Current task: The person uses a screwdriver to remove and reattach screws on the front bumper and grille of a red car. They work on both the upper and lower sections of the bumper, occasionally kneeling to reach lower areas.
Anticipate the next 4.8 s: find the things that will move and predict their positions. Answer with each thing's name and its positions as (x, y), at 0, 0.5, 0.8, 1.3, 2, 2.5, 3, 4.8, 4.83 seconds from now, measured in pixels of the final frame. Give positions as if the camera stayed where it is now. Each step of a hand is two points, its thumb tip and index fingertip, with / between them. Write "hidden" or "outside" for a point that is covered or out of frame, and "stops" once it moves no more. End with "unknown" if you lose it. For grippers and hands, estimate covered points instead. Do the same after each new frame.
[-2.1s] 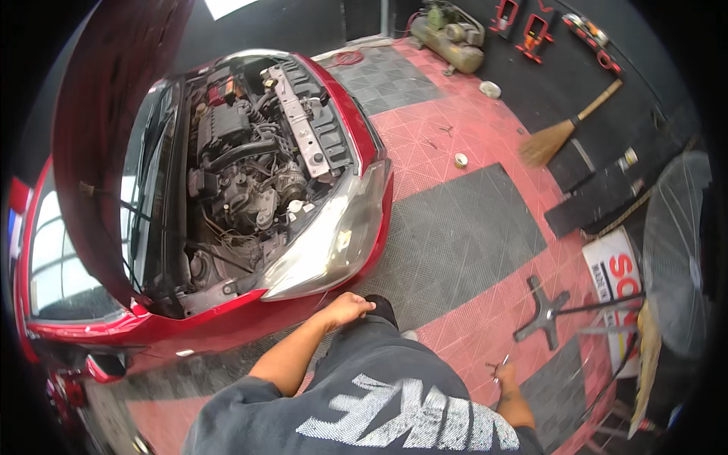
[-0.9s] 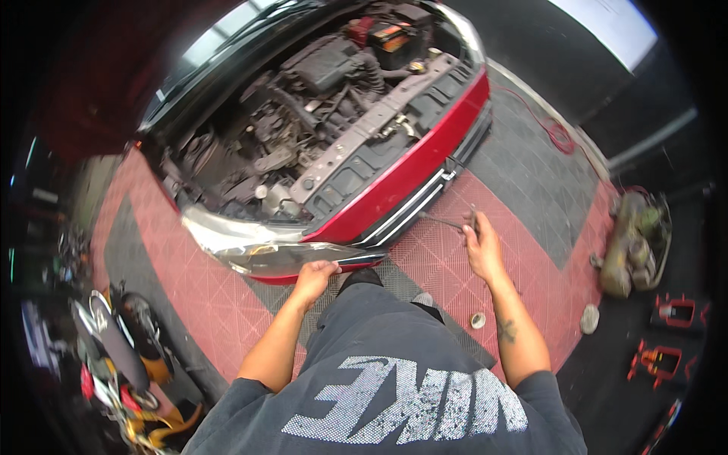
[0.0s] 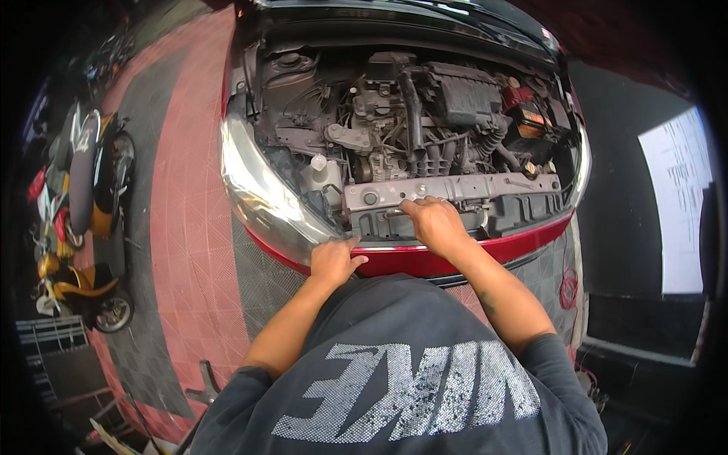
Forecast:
metal T-handle screwdriver: (397, 210) (382, 214) (378, 201) (388, 222) (389, 213) (399, 215) (381, 212) (402, 214) (403, 214)
left hand: (365, 262)/(355, 240) (365, 263)/(355, 242) (363, 257)/(353, 238) (386, 222)/(385, 215) (390, 220)/(388, 214) (393, 220)/(388, 216) (392, 223)/(385, 221) (396, 222)/(392, 218) (395, 223)/(391, 218)
right hand: (419, 220)/(409, 212) (399, 218)/(395, 211) (384, 208)/(385, 195) (398, 222)/(389, 213) (403, 225)/(394, 217) (393, 198)/(379, 169) (379, 210)/(375, 176) (399, 207)/(383, 181) (403, 210)/(382, 189)

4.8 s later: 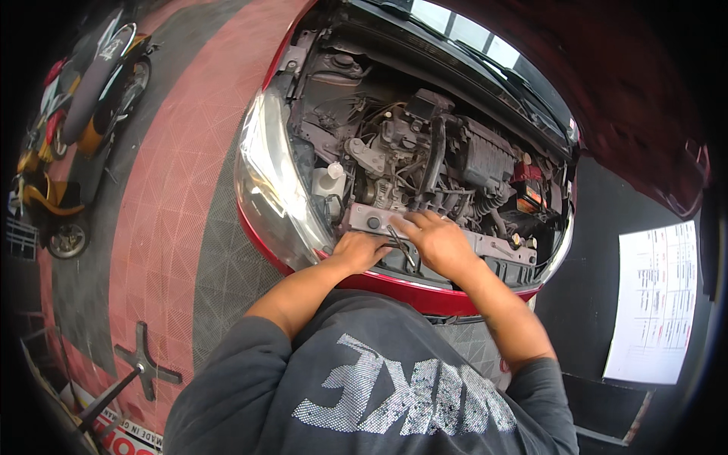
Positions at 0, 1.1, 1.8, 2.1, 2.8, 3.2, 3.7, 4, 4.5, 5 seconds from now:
metal T-handle screwdriver: (402, 246) (388, 243) (399, 251) (389, 250) (384, 250) (398, 252) (398, 256) (380, 246) hidden hidden
left hand: (388, 251)/(384, 245) (386, 251)/(379, 248) (387, 249)/(384, 243) (384, 251)/(382, 243) (381, 249)/(379, 244) (384, 248)/(382, 242) (353, 219)/(357, 206) (344, 216)/(345, 208) (405, 205)/(399, 209) (405, 198)/(396, 208)
right hand: (408, 243)/(396, 218) (406, 258)/(393, 247) (406, 246)/(404, 217) (400, 263)/(399, 240) (400, 255)/(390, 236) (394, 231)/(394, 204) (407, 258)/(408, 248) (384, 253)/(396, 242) (388, 247)/(395, 242) (387, 244)/(391, 245)

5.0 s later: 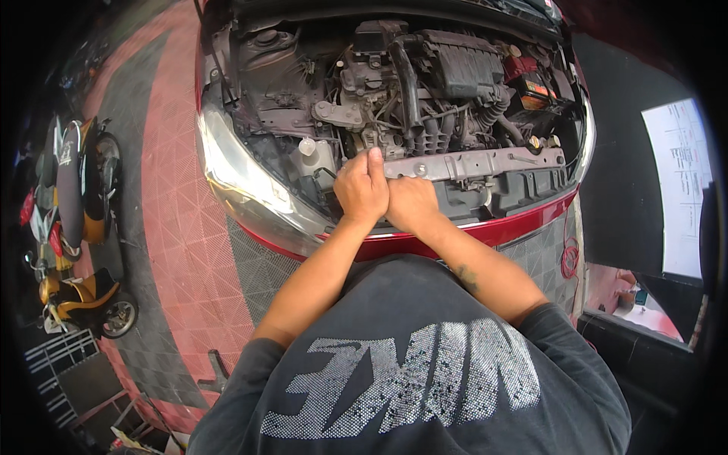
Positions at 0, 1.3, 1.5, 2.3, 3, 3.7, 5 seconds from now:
metal T-handle screwdriver: hidden hidden hidden hidden (390, 186) (496, 262) (438, 185)
left hand: (379, 150)/(377, 162) (428, 154)/(411, 154) (423, 149)/(406, 148) (422, 161)/(409, 157) (349, 237)/(340, 212) (342, 251)/(341, 225) (377, 212)/(372, 202)
right hand: (385, 202)/(391, 200) (363, 188)/(361, 185) (359, 184)/(359, 185) (358, 188)/(358, 184) (365, 178)/(377, 197) (518, 228)/(512, 259) (453, 186)/(444, 180)

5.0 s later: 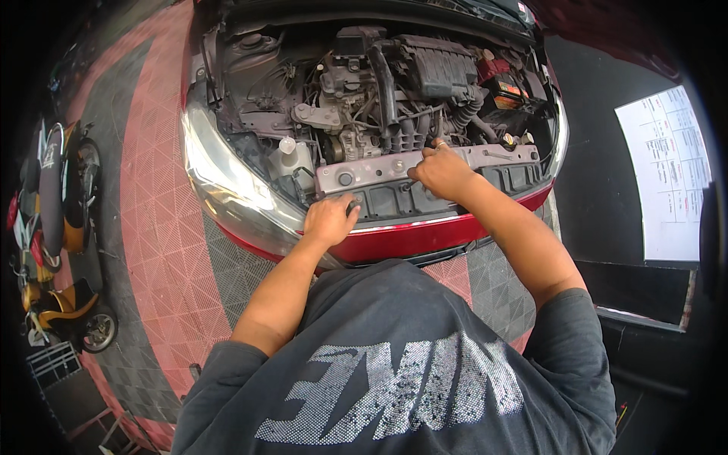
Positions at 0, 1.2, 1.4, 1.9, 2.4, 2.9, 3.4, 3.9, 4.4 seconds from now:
metal T-handle screwdriver: (416, 181) (432, 178) (431, 178) (429, 181) (436, 176) (435, 182) (430, 187) (438, 177) (434, 167)
right hand: (431, 181)/(422, 176) (435, 162)/(447, 168) (441, 179)/(438, 159) (438, 178)/(433, 149) (435, 160)/(439, 143) (430, 165)/(438, 146) (424, 170)/(438, 148) (427, 173)/(437, 146) (427, 183)/(436, 164)

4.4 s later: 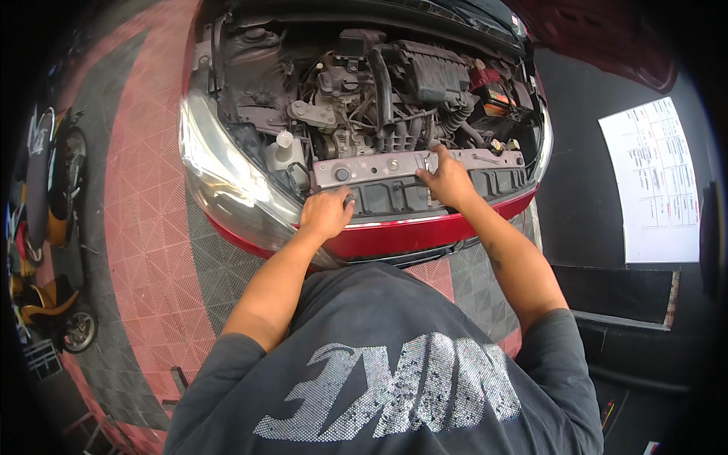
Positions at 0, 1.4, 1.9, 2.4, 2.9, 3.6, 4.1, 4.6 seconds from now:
metal T-handle screwdriver: (428, 166) (436, 187) (436, 187) hidden hidden hidden hidden hidden
left hand: (351, 203)/(346, 195) (343, 206)/(339, 196) (335, 194)/(323, 189) (362, 140)/(349, 131) (383, 137)/(366, 124) (379, 143)/(367, 129) (384, 149)/(373, 133) (391, 155)/(381, 137)
right hand: (420, 181)/(429, 164) (480, 244)/(489, 224) (389, 332)/(392, 326) (372, 296)/(371, 294) (358, 268)/(354, 266) (349, 249)/(345, 243) (346, 267)/(342, 263) (355, 267)/(352, 264)

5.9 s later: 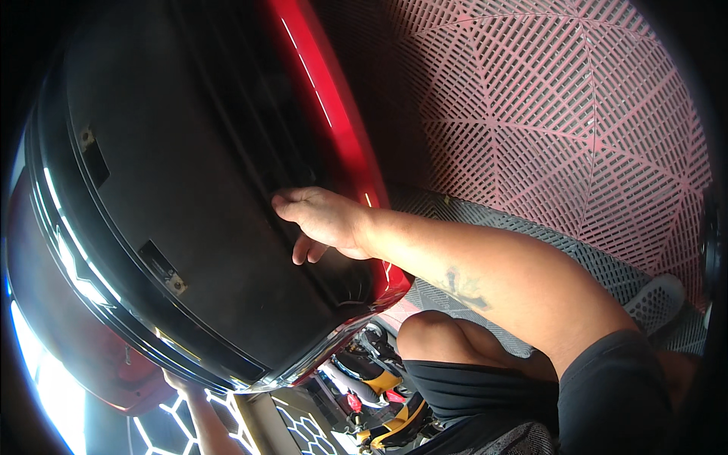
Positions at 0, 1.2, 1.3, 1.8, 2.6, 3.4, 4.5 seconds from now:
left hand: (168, 356)/(164, 341) (173, 355)/(172, 348) (173, 354)/(172, 348) (197, 406)/(200, 397) (327, 298)/(323, 291) (318, 276)/(320, 268) (328, 297)/(335, 292)
right hand: (274, 204)/(275, 202) (253, 198)/(253, 215) (253, 198)/(252, 213) (257, 188)/(279, 215) (257, 203)/(276, 224) (364, 120)/(369, 118) (425, 187)/(430, 185)

